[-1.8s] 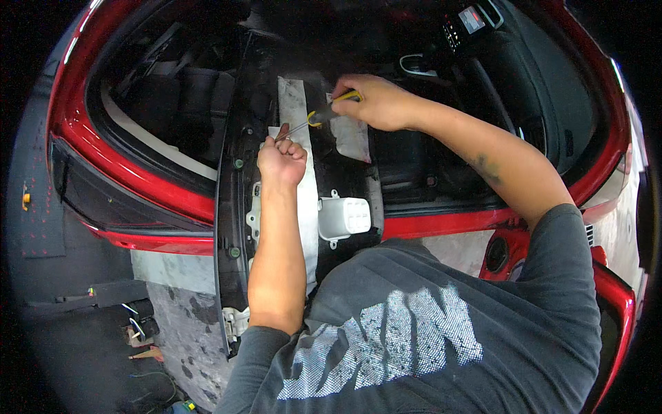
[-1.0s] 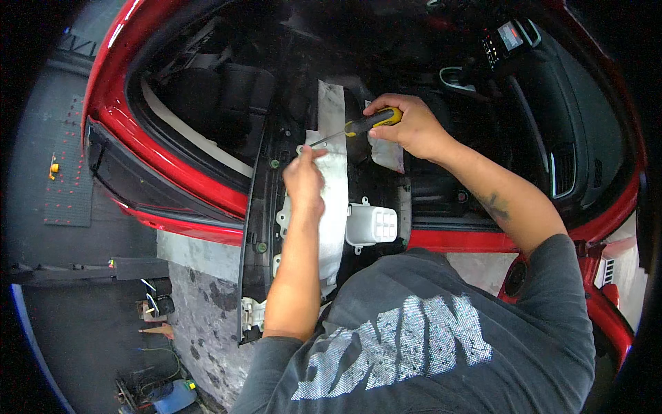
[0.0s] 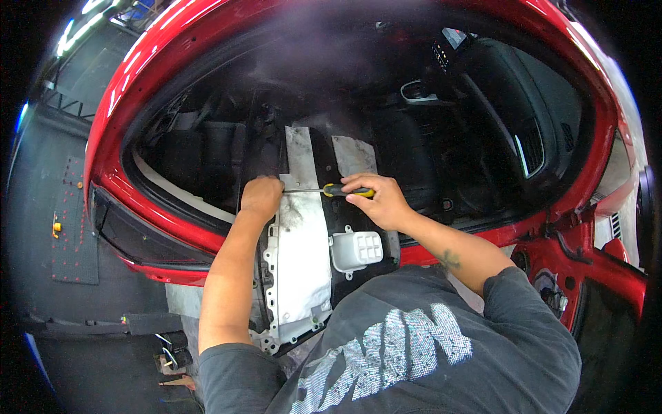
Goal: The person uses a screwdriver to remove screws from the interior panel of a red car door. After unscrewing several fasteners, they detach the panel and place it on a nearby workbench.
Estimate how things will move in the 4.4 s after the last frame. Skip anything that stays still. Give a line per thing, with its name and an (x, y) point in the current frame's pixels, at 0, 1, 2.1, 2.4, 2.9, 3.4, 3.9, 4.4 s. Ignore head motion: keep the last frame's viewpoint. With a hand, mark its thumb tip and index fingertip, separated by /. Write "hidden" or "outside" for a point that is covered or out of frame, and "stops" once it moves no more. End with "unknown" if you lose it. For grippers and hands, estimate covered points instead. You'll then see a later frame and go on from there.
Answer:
yellow and black screwdriver: (329, 189) (385, 187) (302, 163) stops
left hand: (275, 193)/(276, 193) (184, 189)/(195, 209) (192, 333)/(194, 320) (187, 342)/(189, 327) (192, 347)/(189, 332) (197, 349)/(196, 335) (197, 353)/(201, 342) (199, 352)/(203, 345)
right hand: (351, 199)/(348, 191) (405, 201)/(400, 186) (313, 162)/(314, 152) (313, 158)/(315, 149) (315, 157)/(317, 148) (310, 157)/(312, 147) (316, 156)/(320, 146) (313, 154)/(317, 146)

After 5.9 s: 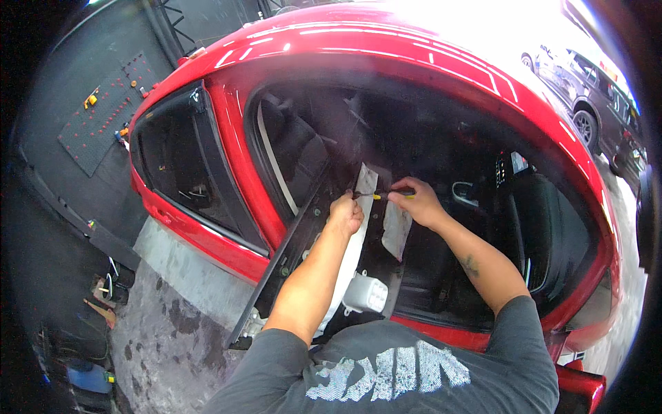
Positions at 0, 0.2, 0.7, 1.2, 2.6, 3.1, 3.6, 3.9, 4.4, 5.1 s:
yellow and black screwdriver: (379, 196) (382, 195) (383, 198) (380, 198) (380, 186) (383, 192) (380, 184) (382, 190) (383, 196) (435, 219)
left hand: (349, 190)/(351, 196) (355, 190)/(355, 193) (352, 193)/(356, 194) (345, 190)/(349, 194) (336, 187)/(342, 191) (342, 186)/(346, 190) (337, 186)/(343, 192) (338, 189)/(344, 199) (331, 190)/(338, 198) (347, 199)/(357, 200)
right hand: (392, 193)/(393, 192) (404, 188)/(405, 201) (403, 198)/(404, 203) (405, 190)/(406, 199) (404, 190)/(405, 185) (398, 184)/(401, 185) (397, 177)/(398, 179) (399, 189)/(400, 182) (399, 192)/(399, 191) (453, 245)/(452, 228)

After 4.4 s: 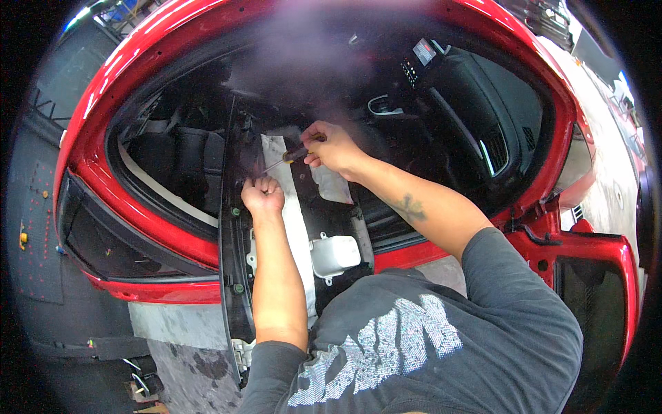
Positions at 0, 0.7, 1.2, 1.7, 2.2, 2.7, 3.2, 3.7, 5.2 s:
yellow and black screwdriver: (289, 157) (356, 151) (398, 213) (412, 224) (457, 285) (447, 252) (401, 214) (367, 225) (307, 183)
handful of small screws: hidden (273, 185) (323, 227) (348, 245) (446, 179) hidden hidden hidden hidden
left hand: (243, 180)/(252, 183) (261, 178)/(272, 174) (314, 206)/(327, 214) (347, 228)/(351, 227) (440, 158)/(449, 171) (392, 236)/(392, 241) (336, 258)/(343, 256) (284, 302)/(288, 295) (222, 210)/(251, 201)
right hand: (302, 144)/(303, 143) (389, 167)/(379, 150) (390, 224)/(392, 230) (402, 235)/(405, 238) (445, 289)/(445, 292) (443, 265)/(446, 260) (409, 223)/(405, 219) (382, 231)/(379, 231) (327, 186)/(313, 179)

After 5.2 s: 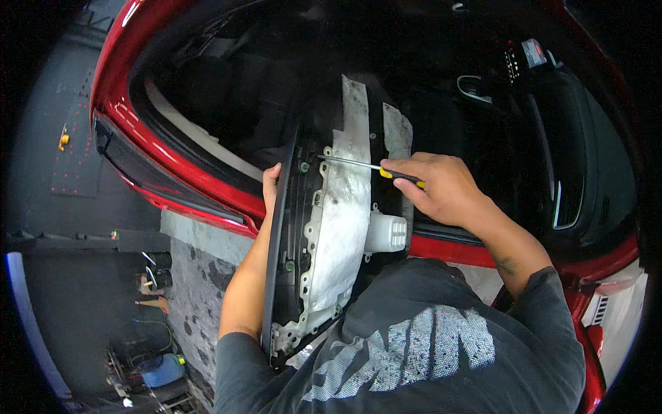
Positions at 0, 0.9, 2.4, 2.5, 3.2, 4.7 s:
yellow and black screwdriver: (383, 170) (378, 187) (457, 222) (457, 227) (455, 236) (495, 236)
black trim strip with silver edge: hidden hidden (246, 238) (245, 241) (197, 312) (452, 164)
left hand: (276, 163)/(312, 159) (289, 161)/(311, 164) (244, 192)/(255, 189) (242, 195)/(252, 191) (194, 265)/(178, 240) (387, 248)/(381, 234)
right hand: (404, 184)/(392, 167) (396, 201)/(383, 180) (451, 240)/(459, 232) (451, 242)/(460, 234) (448, 249)/(454, 243) (481, 244)/(484, 235)

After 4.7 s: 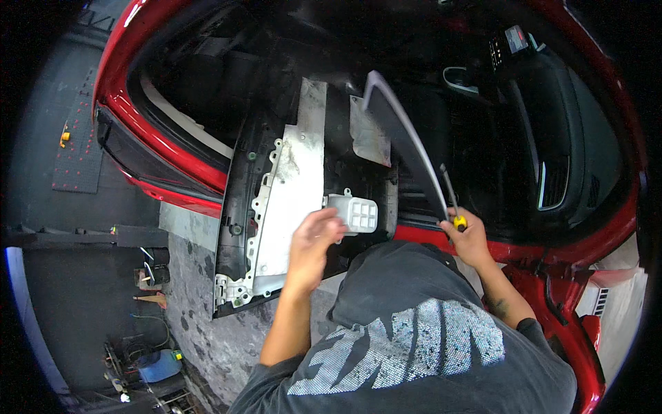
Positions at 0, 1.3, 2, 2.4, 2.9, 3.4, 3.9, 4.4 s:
yellow and black screwdriver: (458, 217) (445, 247) (438, 197) (426, 167) (429, 184) (401, 233) (430, 192) (401, 157)
black trim strip with silver edge: (410, 147) (443, 205) (434, 169) (425, 132) (423, 152) (395, 164) (356, 189) (368, 203)
left hand: (329, 220)/(329, 209) (191, 268)/(193, 255) (228, 273)/(213, 260) (232, 264)/(212, 249) (285, 266)/(279, 255) (378, 245)/(367, 225) (359, 226)/(355, 228) (363, 249)/(360, 246)
right hand: (443, 225)/(447, 217) (429, 256)/(435, 244) (427, 204)/(430, 198) (415, 173)/(418, 166) (417, 189)/(420, 182) (388, 250)/(386, 235) (421, 191)/(426, 187) (418, 207)/(422, 204)

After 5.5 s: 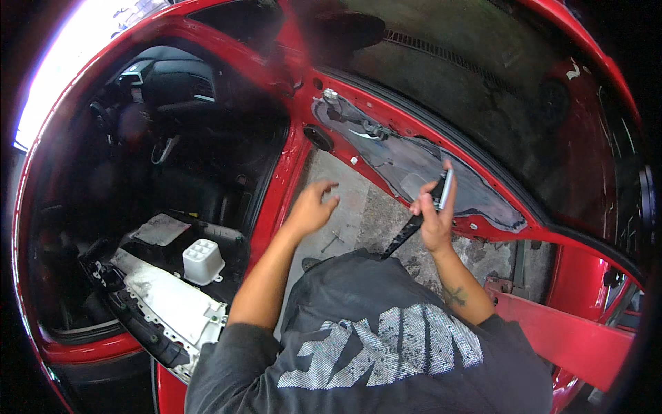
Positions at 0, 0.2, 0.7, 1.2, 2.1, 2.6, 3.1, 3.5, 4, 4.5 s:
black trim strip with silver edge: (416, 219) (452, 222) (444, 217) hidden hidden hidden hidden hidden hidden hidden
black inner door handle assembly: (364, 130) (364, 130) (369, 131) (362, 136) (382, 156) (380, 152) (366, 157) (368, 151) (372, 153) (377, 155)
left hand: (336, 200)/(334, 184) (352, 143)/(346, 147) (361, 112)/(359, 134) (355, 143)/(353, 128) (380, 172)/(384, 146) (379, 170)/(383, 142) (358, 176)/(386, 150) (369, 162)/(381, 144) (374, 151)/(383, 145) (378, 148)/(387, 146)
right hand: (420, 196)/(442, 164) (453, 206)/(475, 181) (437, 223)/(438, 199) (394, 163)/(405, 154) (385, 173)/(397, 172) (384, 170)/(395, 163) (389, 167)/(397, 169) (390, 168)/(394, 165) (394, 175)/(396, 170) (402, 172)/(406, 170)

